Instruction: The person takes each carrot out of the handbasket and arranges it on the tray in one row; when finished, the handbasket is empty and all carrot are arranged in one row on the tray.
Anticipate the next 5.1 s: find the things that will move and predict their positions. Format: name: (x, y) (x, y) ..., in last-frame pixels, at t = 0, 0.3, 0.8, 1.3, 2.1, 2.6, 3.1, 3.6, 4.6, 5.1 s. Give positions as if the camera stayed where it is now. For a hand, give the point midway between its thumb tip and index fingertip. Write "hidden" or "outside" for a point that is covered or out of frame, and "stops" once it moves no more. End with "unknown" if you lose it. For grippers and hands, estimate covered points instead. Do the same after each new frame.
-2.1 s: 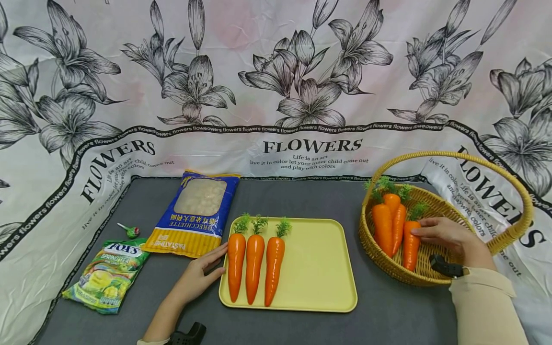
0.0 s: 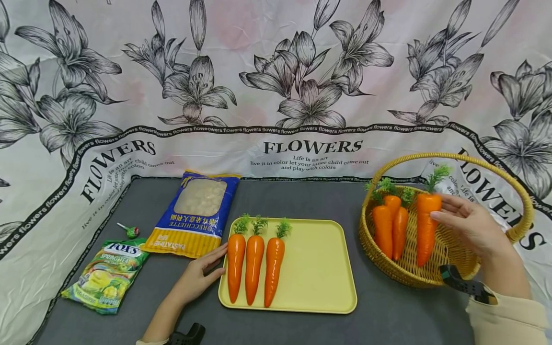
orange toy carrot: (426, 226) (410, 234) (346, 247) (307, 258) (295, 268) (289, 268) stops
right hand: (433, 205) (416, 210) (353, 221) (311, 233) (297, 243) (295, 244) (298, 244) (306, 236) (383, 203) (414, 193)

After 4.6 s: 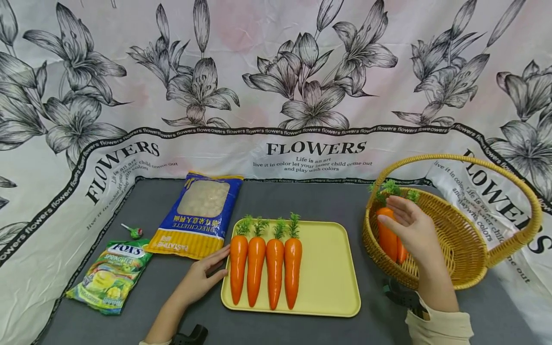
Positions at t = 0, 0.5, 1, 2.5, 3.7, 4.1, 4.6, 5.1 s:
orange toy carrot: (403, 251) (403, 251) (403, 251) (414, 227) (425, 211) (420, 220) (387, 237) (350, 247)
right hand: (387, 205) (418, 195) unknown

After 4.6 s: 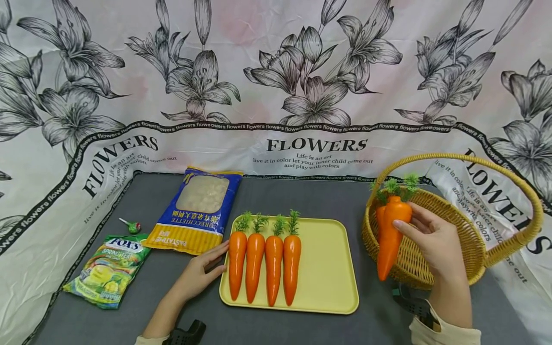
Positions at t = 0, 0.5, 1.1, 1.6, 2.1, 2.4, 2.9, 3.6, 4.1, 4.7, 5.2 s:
orange toy carrot: (392, 238) (353, 247) (330, 255) (313, 266) stops
right hand: (403, 212) (363, 222) (336, 228) (316, 239) (313, 240) (313, 240) (316, 241) (327, 235) (360, 223) (414, 209) (420, 191)

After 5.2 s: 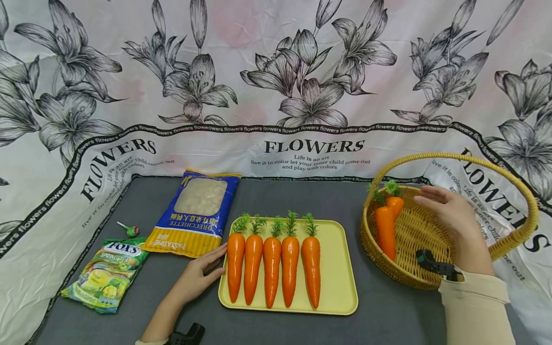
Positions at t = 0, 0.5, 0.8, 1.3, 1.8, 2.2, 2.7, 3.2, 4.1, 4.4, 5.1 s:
orange toy carrot: (395, 206) (395, 206) (395, 207) (395, 206) (396, 205) (398, 203) (405, 201) (410, 199) (416, 205) (417, 212) (379, 237)
right hand: (417, 191) (405, 196) (401, 201) (396, 203) (398, 200) (404, 193) (414, 186) (420, 183) (424, 185) (427, 193) (387, 217)

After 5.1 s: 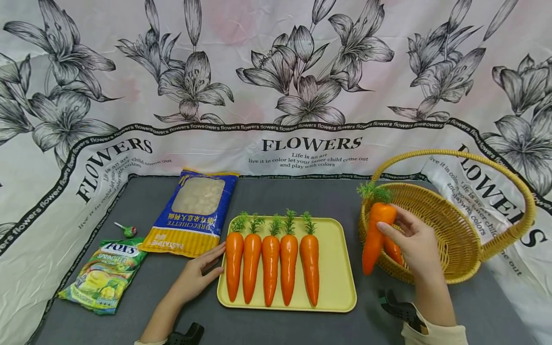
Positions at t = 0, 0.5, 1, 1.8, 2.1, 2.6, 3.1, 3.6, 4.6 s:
orange toy carrot: (377, 235) (344, 247) (327, 259) (327, 267) stops
right hand: (385, 215) (350, 223) (330, 232) (328, 243) (327, 245) (332, 243) (337, 233) (343, 227) (408, 195)

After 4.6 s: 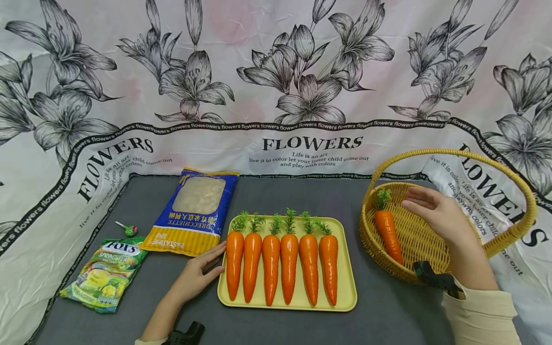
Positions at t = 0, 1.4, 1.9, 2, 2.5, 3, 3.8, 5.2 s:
orange toy carrot: (388, 235) (387, 235) (387, 235) (387, 235) (394, 229) (408, 221) (413, 233) (346, 259)
right hand: (408, 195) (388, 217) (387, 217) (388, 217) (395, 208) (412, 198) (422, 210) (350, 236)

